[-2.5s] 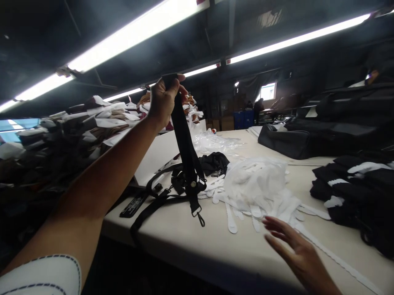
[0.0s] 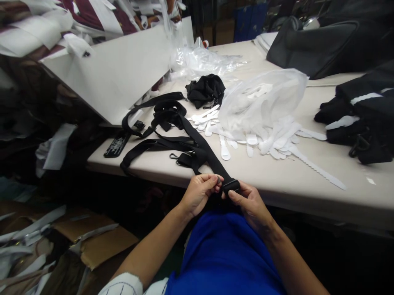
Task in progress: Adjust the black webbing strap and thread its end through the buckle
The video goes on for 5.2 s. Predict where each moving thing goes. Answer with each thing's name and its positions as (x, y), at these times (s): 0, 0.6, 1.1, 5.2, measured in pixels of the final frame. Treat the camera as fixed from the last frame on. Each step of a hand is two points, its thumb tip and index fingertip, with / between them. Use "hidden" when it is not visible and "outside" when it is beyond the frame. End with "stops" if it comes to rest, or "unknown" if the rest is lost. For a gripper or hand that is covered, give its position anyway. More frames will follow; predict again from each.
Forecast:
black webbing strap with buckle and hooks: (208, 157) (218, 157) (218, 157) (291, 244)
left hand: (220, 176)/(223, 179) (214, 194)/(218, 194) (220, 207)/(222, 205) (208, 216)/(205, 214)
right hand: (228, 191)/(223, 188) (258, 179)/(253, 178) (261, 182)/(256, 180) unknown

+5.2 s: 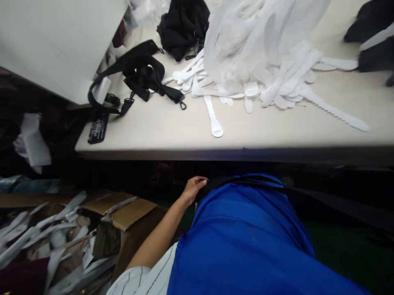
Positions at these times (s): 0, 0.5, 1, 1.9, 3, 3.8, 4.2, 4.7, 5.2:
black webbing strap with buckle and hooks: (289, 193) (241, 191) (255, 176) (271, 189) hidden hidden hidden hidden (233, 73)
left hand: (209, 181)/(207, 179) (150, 163)/(153, 163) (155, 168)/(155, 170) unknown

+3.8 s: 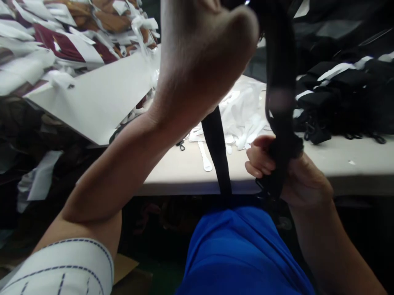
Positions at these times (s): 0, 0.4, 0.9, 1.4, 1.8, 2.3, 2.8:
black webbing strap with buckle and hooks: (278, 70) (238, 136) (232, 146) (210, 139) (206, 142) (219, 181) (254, 179)
left hand: (230, 36)/(263, 9) (250, 88)/(253, 73) (270, 93)/(259, 86) (210, 73)/(202, 76) (190, 93)/(187, 91) (196, 169)/(199, 157) (244, 182)/(252, 182)
right hand: (287, 148)/(252, 146) (243, 167)/(237, 170) (229, 192)/(224, 192) (230, 186)/(225, 190) (237, 177)/(237, 186) unknown

